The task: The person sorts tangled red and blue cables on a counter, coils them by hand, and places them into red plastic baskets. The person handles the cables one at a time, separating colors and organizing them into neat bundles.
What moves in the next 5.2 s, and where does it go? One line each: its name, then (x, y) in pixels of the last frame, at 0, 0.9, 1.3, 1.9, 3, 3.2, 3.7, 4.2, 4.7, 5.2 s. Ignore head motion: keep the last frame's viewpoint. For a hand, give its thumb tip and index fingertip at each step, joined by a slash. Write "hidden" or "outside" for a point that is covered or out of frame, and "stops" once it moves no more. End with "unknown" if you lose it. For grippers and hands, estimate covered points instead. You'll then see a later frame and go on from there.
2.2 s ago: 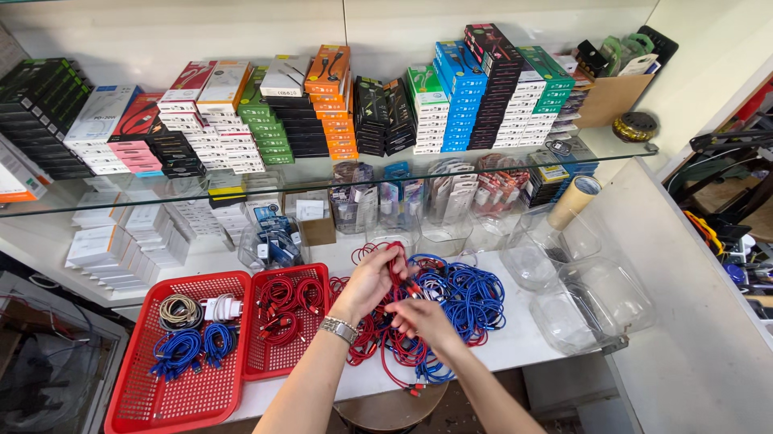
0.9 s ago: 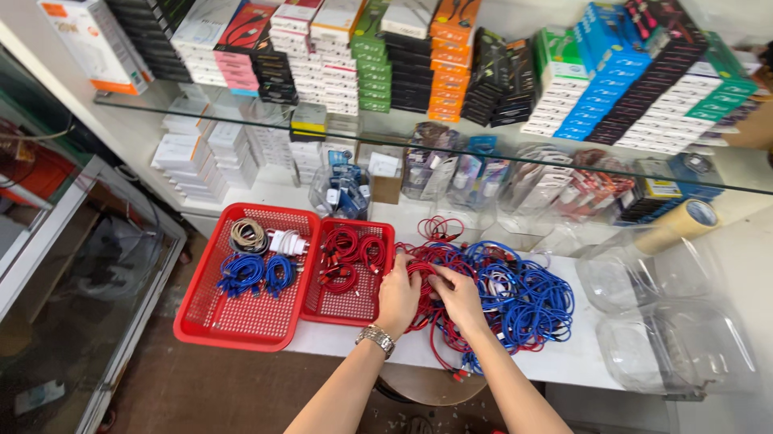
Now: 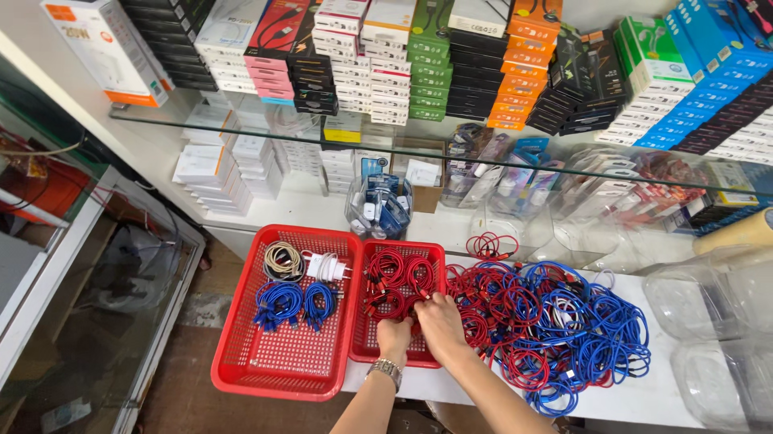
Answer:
blue charging cable: hidden (587, 344) (664, 320) (722, 284) (549, 308) (537, 295) (516, 304) (621, 304) (665, 327) (618, 296)
left hand: (410, 319)/(410, 328) (558, 322)/(546, 338) (622, 320)/(614, 298) (625, 303)/(605, 302) (530, 276)/(531, 292) (548, 275)/(550, 289) (540, 275)/(550, 286) (479, 274)/(487, 279) (670, 336)/(653, 326) (462, 231)/(478, 246)
right hand: (427, 317)/(422, 311) (595, 345)/(615, 340) (710, 312)/(687, 312) outside (599, 315)/(589, 308) (538, 337)/(537, 323) (503, 348)/(508, 341) (715, 303)/(702, 297) (693, 333)/(662, 326) (742, 349)/(705, 347)

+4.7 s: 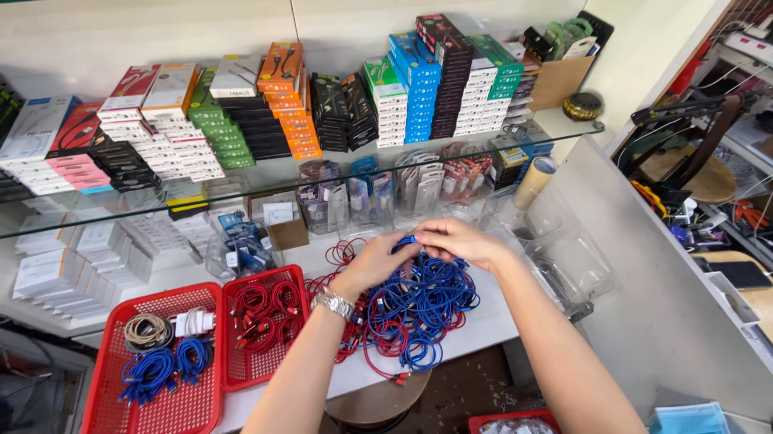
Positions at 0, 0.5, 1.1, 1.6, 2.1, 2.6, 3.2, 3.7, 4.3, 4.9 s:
blue charging cable: (413, 245) (380, 236) (353, 250) (366, 213) (392, 223) (405, 233) (422, 282) (423, 246) (357, 208) (345, 255)
left hand: (417, 249)/(417, 249) (260, 231)/(278, 238) (320, 208)/(338, 215) (323, 226)/(336, 243) (281, 218)/(298, 228) (307, 229)/(318, 232) (390, 247)/(398, 259) (392, 239)/(399, 236) (337, 241)/(355, 246) (295, 228)/(315, 230)
right hand: (419, 239)/(410, 244) (455, 239)/(446, 249) (380, 266)/(374, 267) (401, 182)/(393, 191) (462, 223)/(470, 229) (469, 212)/(471, 213) (472, 290)/(489, 303) (439, 202)/(435, 206) (362, 181)/(358, 170) (397, 267)/(396, 283)

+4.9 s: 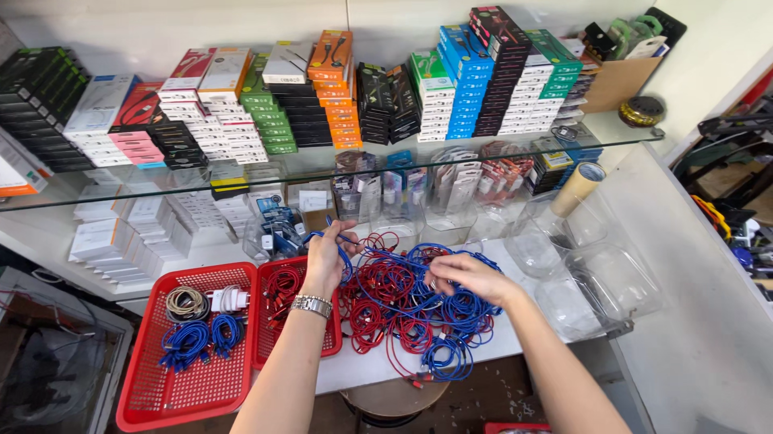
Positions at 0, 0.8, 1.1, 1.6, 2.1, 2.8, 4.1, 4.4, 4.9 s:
blue charging cable: (380, 252) (419, 226) (384, 216) (390, 245) (390, 249) (391, 231) (385, 232) (392, 251) (389, 256)
left hand: (333, 220)/(353, 223) (412, 249)/(409, 266) (344, 215)/(349, 228) (380, 243)/(385, 257) (389, 223)/(401, 227) (396, 227)/(402, 233) (380, 211)/(391, 222) (388, 240)/(394, 254) (384, 250)/(390, 253)
right hand: (434, 269)/(431, 286) (459, 226)/(447, 234) (461, 224)/(455, 231) (421, 249)/(412, 256) (395, 308)/(382, 323) (408, 297)/(398, 310) (397, 296)/(387, 299) (407, 251)/(406, 248) (409, 251)/(402, 243)

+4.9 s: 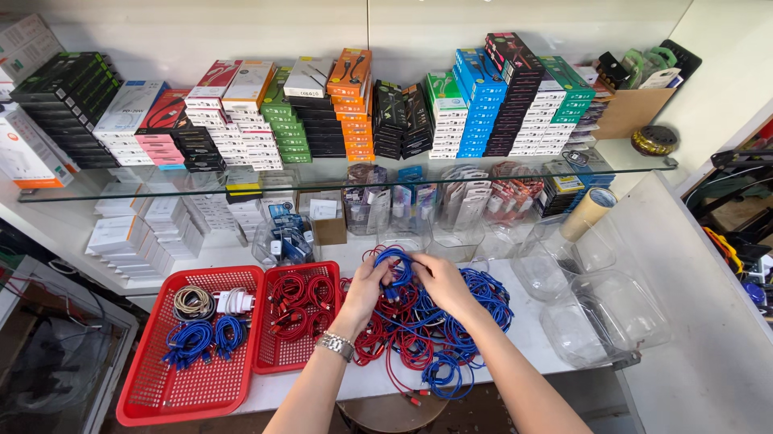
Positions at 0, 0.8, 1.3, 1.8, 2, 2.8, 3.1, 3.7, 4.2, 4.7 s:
blue charging cable: (394, 266) (382, 278) (343, 286) (241, 319) (235, 320) (238, 327) stops
red charging cable: hidden hidden hidden hidden hidden hidden hidden hidden (400, 285) (388, 309)
left hand: (389, 259)/(395, 263) (369, 267)/(378, 273) (330, 284)/(335, 284) (228, 334)/(227, 333) (222, 341)/(224, 335) (262, 293)/(268, 288) (346, 266)/(353, 263) (377, 275)/(384, 272) (372, 294)/(373, 290) (382, 291)/(388, 289)
right hand: (414, 262)/(407, 253) (402, 290)/(387, 272) (355, 284)/(350, 280) (248, 308)/(249, 300) (241, 308)/(243, 302) (273, 280)/(276, 276) (366, 265)/(369, 263) (420, 313)/(407, 304) (437, 274)/(435, 261) (394, 338)/(399, 336)

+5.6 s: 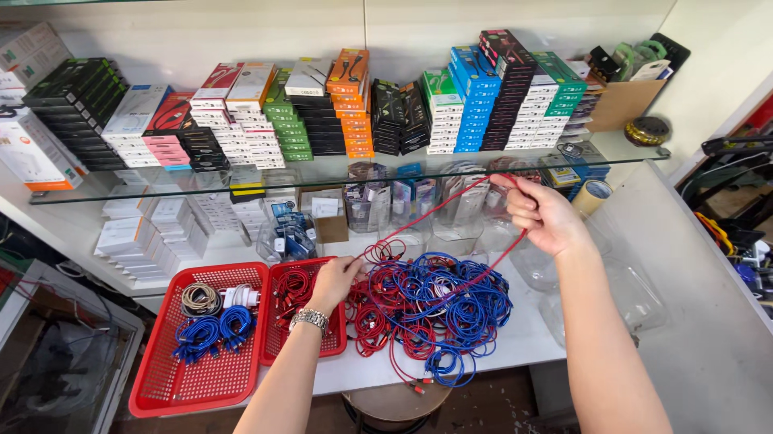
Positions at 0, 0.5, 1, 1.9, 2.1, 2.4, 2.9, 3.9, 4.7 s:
red charging cable: (465, 193) (453, 221) (443, 240) (457, 268) (451, 234) (440, 251) (451, 215) (428, 222) (419, 254)
left hand: (359, 260)/(362, 269) (440, 234)/(446, 232) (319, 199)/(332, 208) (404, 220)/(409, 233) (438, 236)/(436, 254) (421, 242)/(425, 260) (372, 221)/(376, 239) (399, 203)/(414, 209) (408, 249)/(411, 268)
right hand: (520, 179)/(495, 182) (465, 219)/(455, 226) (518, 271)/(504, 275) (524, 338)/(522, 341) (467, 275)/(466, 236) (482, 280)/(469, 245) (520, 217)/(512, 223) (450, 266)/(443, 271) (481, 249)/(483, 247)

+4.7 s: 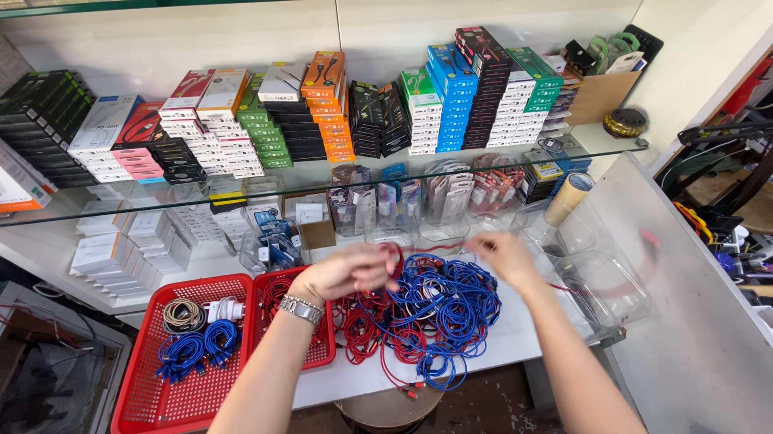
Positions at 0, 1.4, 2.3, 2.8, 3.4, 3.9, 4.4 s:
red charging cable: (401, 254) (387, 283) (336, 278) (362, 289) (352, 281) (301, 318) (268, 321)
left hand: (388, 252)/(392, 271) (388, 274)/(381, 298) (324, 254)/(335, 262) (361, 270)/(375, 285) (343, 271)/(342, 261) (284, 304)/(285, 299) (243, 333)/(250, 328)
right hand: (464, 245)/(466, 242) (423, 271)/(408, 254) (353, 310)/(355, 302) (372, 285)/(367, 266) (363, 279)/(361, 269) (353, 291)/(348, 285) (279, 312)/(274, 307)

